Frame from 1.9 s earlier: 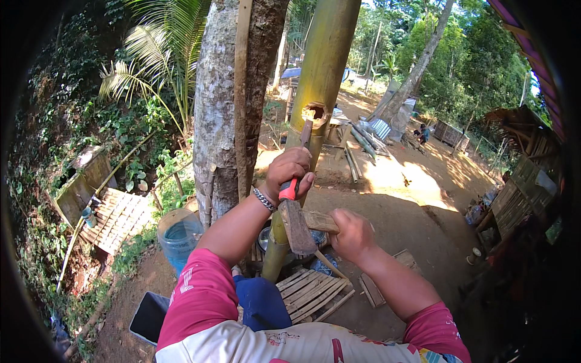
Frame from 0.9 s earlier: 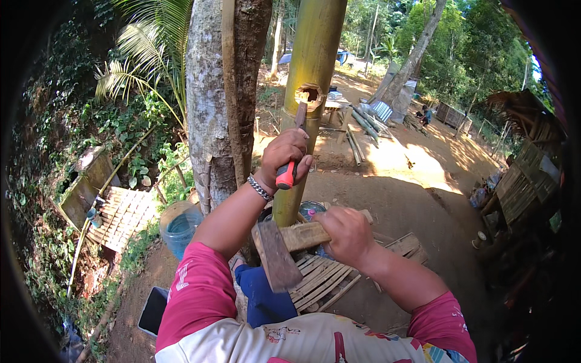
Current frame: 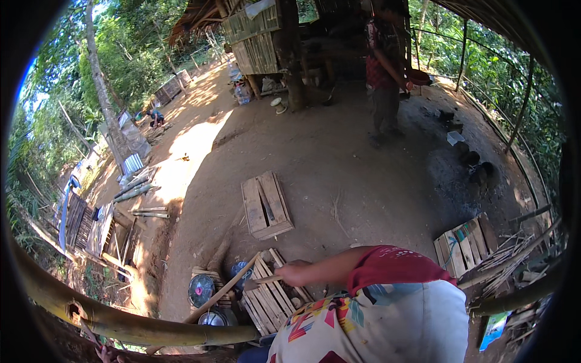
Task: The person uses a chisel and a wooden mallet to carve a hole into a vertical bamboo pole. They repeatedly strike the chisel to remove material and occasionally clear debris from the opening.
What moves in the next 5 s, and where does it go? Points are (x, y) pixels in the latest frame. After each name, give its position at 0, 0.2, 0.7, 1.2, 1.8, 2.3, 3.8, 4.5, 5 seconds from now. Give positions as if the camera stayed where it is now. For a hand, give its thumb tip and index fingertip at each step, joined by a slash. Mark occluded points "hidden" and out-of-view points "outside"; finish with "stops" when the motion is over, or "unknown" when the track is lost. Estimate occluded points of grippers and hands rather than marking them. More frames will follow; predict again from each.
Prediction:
chisel with red and black handle: (93, 338) (90, 336) hidden hidden outside (127, 359) (128, 358) outside outside
wooden-handled mallet: (261, 281) (341, 265) (328, 263) (330, 271) (232, 276) (183, 351) (172, 355) (260, 300) (276, 298)
left hand: (117, 356)/(114, 354) (118, 361)/(115, 362) (107, 353)/(104, 353) (109, 352)/(104, 349) (114, 362)/(112, 361) (113, 338)/(116, 346) (114, 339)/(115, 346) (134, 356)/(132, 361) (132, 353)/(129, 358)
right hand: (286, 280)/(284, 280) (361, 274)/(360, 272) (350, 272)/(348, 270) (346, 274)/(347, 272) (254, 279)/(254, 272) (191, 340)/(175, 345) (177, 337)/(169, 336) (276, 302)/(274, 296) (293, 299)/(290, 293)

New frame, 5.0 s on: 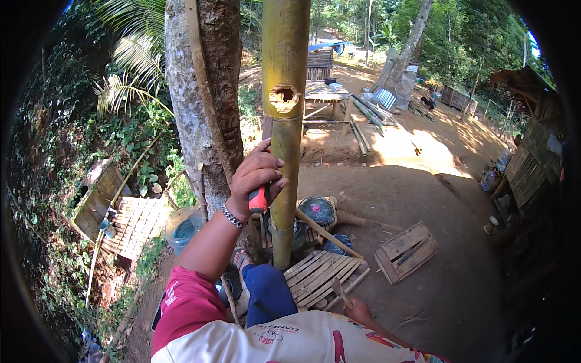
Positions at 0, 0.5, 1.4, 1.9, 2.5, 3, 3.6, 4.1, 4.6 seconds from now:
chisel with red and black handle: (259, 195) (264, 187) (259, 175) (257, 172) (257, 172) (258, 170) (264, 174) (285, 229) (262, 100)
wooden-handled mallet: (341, 292) (337, 298) (293, 266) (264, 224) (272, 247) (267, 216) (278, 215) (341, 293) hidden
left hand: (287, 178)/(279, 174) (293, 171)/(284, 167) (285, 159)/(279, 156) (284, 160)/(280, 158) (281, 157)/(276, 155) (283, 158)/(278, 156) (287, 163)/(283, 161) (300, 209)/(304, 204) (278, 101)/(266, 99)
right hand: (343, 308)/(347, 304) (341, 312)/(347, 308) (307, 261)/(302, 247) (291, 234)/(287, 221) (287, 235)/(279, 221) (290, 228)/(283, 216) (297, 232)/(295, 222) (345, 308)/(348, 304) (367, 340)/(370, 338)

